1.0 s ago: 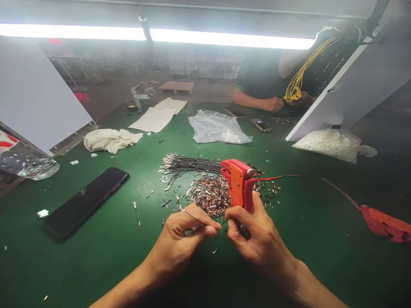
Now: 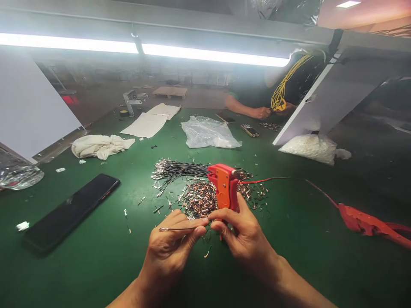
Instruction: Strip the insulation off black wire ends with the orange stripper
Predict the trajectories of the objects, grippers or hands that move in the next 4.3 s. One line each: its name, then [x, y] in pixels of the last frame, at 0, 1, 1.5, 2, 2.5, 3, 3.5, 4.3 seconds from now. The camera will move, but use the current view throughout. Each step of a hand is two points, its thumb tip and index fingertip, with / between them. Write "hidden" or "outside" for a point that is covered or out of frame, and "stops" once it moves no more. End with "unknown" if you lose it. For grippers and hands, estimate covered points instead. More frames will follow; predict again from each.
orange and red wire stripper: [225, 193] [236, 188] [231, 191] [232, 191] [224, 194] [219, 198] [218, 200] [215, 209]
black wire with metal terminal: [183, 228] hidden hidden hidden [207, 213] [203, 216] [197, 215] [170, 191]
right hand: [216, 221]/[212, 224] [222, 207]/[224, 215] [218, 210]/[220, 217] [218, 212]/[219, 219] [212, 212]/[213, 218] [207, 224]/[209, 230] [210, 223]/[210, 200] [212, 232]/[207, 218]

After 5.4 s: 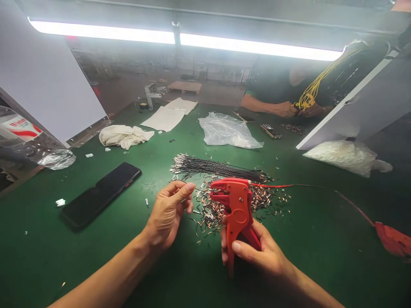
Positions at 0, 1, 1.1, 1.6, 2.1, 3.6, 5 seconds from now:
orange and red wire stripper: [240, 218] [242, 205] [243, 205] [235, 212] [233, 221] [250, 219] [238, 222]
black wire with metal terminal: [194, 189] hidden hidden hidden hidden [194, 223] [203, 223]
left hand: [196, 185]/[191, 194] [233, 268]/[241, 282] [235, 271]/[242, 286] [239, 274]/[246, 285] [239, 287]/[247, 301] [210, 216]/[218, 215] [218, 219]/[223, 219]
right hand: [234, 244]/[225, 226] [234, 225]/[228, 214] [235, 227]/[229, 216] [234, 255]/[224, 230] [237, 273]/[225, 249] [253, 253]/[235, 228] [223, 242]/[231, 251]

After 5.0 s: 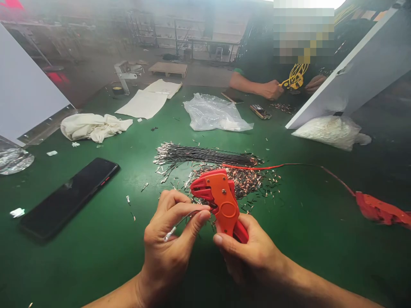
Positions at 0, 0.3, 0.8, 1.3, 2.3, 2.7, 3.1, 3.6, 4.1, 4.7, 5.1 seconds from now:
orange and red wire stripper: [227, 212] [231, 201] [232, 192] [235, 196] [233, 203] [233, 203] [232, 208] [229, 215] [232, 218] [238, 214] [238, 220]
black wire with metal terminal: [186, 221] [180, 219] [182, 203] [189, 204] [177, 187] [179, 177] [182, 179] [183, 183] [187, 185] [189, 186] [190, 187]
left hand: [204, 213]/[209, 213] [199, 211]/[206, 210] [200, 205]/[202, 209] [204, 207]/[205, 212] [195, 191]/[195, 191] [180, 173]/[186, 174] [182, 175]/[187, 177] [181, 178]/[188, 183] [187, 182]/[190, 199] [175, 175]/[166, 210] [188, 186]/[192, 196]
right hand: [212, 237]/[221, 242] [220, 219]/[220, 224] [226, 204]/[220, 205] [232, 215]/[221, 211] [235, 228]/[220, 223] [234, 228]/[220, 223] [232, 241]/[217, 230] [228, 256]/[214, 238] [224, 252]/[218, 246] [224, 233]/[229, 246] [222, 237]/[230, 253]

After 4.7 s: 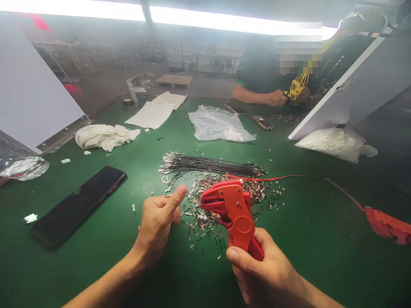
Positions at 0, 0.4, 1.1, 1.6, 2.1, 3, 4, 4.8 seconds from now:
orange and red wire stripper: [242, 228] [241, 233] [238, 225] [239, 226] [242, 231] [243, 225] [255, 207] [235, 220]
black wire with metal terminal: [194, 197] [195, 198] [194, 199] [197, 200] [196, 204] hidden [223, 230] [224, 237]
left hand: [181, 186]/[171, 220] [193, 198]/[196, 207] [192, 200]/[194, 206] [192, 202]/[196, 207] [193, 203]/[196, 210] [187, 206]/[196, 206] [211, 236]/[216, 233] [218, 248]/[221, 246]
right hand: [228, 247]/[232, 260] [226, 251]/[234, 268] [234, 256]/[232, 265] [230, 259]/[232, 266] [230, 251]/[236, 270] [264, 241]/[229, 256] [236, 229]/[234, 218] [235, 230]/[229, 220]

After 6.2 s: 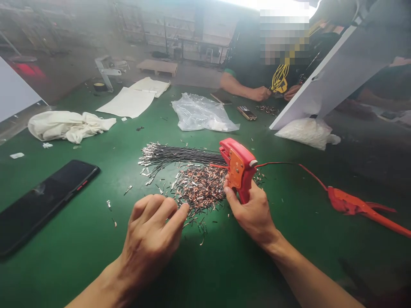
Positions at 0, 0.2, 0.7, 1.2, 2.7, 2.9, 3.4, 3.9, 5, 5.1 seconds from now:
orange and red wire stripper: [240, 175] [243, 174] [245, 175] [233, 190] [226, 216] [221, 223] [222, 221] [221, 224] [224, 208] [226, 206]
black wire with metal terminal: hidden hidden hidden hidden hidden [195, 214] [199, 216] hidden hidden [212, 231]
left hand: [178, 209]/[188, 210] [179, 209]/[189, 209] [176, 204]/[184, 205] [163, 201]/[170, 206] [176, 216]/[186, 216] [184, 219]/[194, 216] [189, 223]/[199, 220] [192, 227]/[200, 222] [187, 226]/[197, 229] [190, 229]/[201, 233]
right hand: [227, 188]/[225, 182] [227, 186]/[227, 180] [228, 189]/[225, 182] [229, 209]/[220, 201] [240, 246]/[220, 244] [235, 260]/[213, 258] [237, 256]/[219, 263] [235, 253]/[215, 262] [218, 243]/[208, 229] [222, 244]/[211, 225]

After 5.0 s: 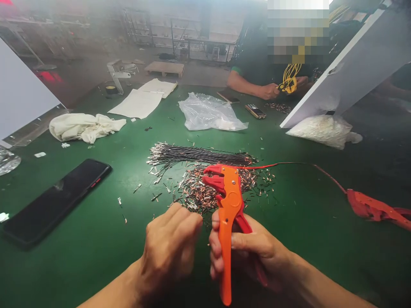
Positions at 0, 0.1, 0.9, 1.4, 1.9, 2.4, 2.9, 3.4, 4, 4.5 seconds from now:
orange and red wire stripper: [232, 208] [234, 206] [241, 198] [244, 208] [234, 201] [227, 217] [225, 221] [231, 223] [228, 210] [240, 202]
black wire with metal terminal: hidden [220, 232] hidden hidden [246, 292] [201, 207] hidden hidden [206, 210] [219, 229]
left hand: [194, 225]/[205, 228] [198, 228]/[209, 233] [228, 263]/[238, 274] [219, 263]/[227, 276] [219, 262]/[229, 277] [194, 210]/[198, 211] [201, 221]/[210, 222] [205, 225]/[216, 220] [201, 213]/[205, 214] [210, 232]/[217, 229]
right hand: [226, 244]/[216, 229] [231, 245]/[219, 225] [226, 217]/[219, 211] [230, 226]/[219, 217] [223, 219]/[215, 214] [230, 252]/[209, 238] [236, 259]/[213, 247] [230, 249]/[222, 254] [231, 220]/[219, 232] [224, 225]/[223, 215]

